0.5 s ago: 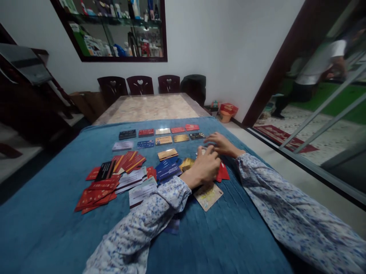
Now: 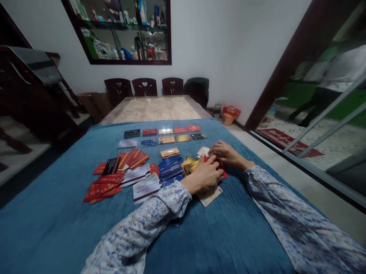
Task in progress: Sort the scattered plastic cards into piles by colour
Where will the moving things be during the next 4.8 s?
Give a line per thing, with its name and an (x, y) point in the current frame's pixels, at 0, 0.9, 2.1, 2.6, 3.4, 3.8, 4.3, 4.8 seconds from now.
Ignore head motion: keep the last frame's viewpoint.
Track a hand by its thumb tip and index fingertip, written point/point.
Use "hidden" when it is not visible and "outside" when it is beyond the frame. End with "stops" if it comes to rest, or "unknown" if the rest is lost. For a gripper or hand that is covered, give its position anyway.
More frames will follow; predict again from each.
stack of red plastic cards: (214, 162) (206, 164) (200, 158) (196, 154) (190, 151) (191, 151) (191, 149) (192, 147)
left hand: (224, 178)/(220, 176) (202, 170)/(200, 169) (192, 159)/(191, 163) (184, 154)/(190, 156) (178, 153)/(185, 152) (178, 153)/(186, 149) (179, 151)/(185, 147) (181, 151)/(187, 145)
right hand: (212, 156)/(207, 156) (210, 164)/(203, 159) (208, 157)/(202, 157) (206, 154)/(200, 152) (199, 150)/(194, 147) (200, 150)/(192, 146) (199, 151)/(193, 144) (198, 151)/(193, 141)

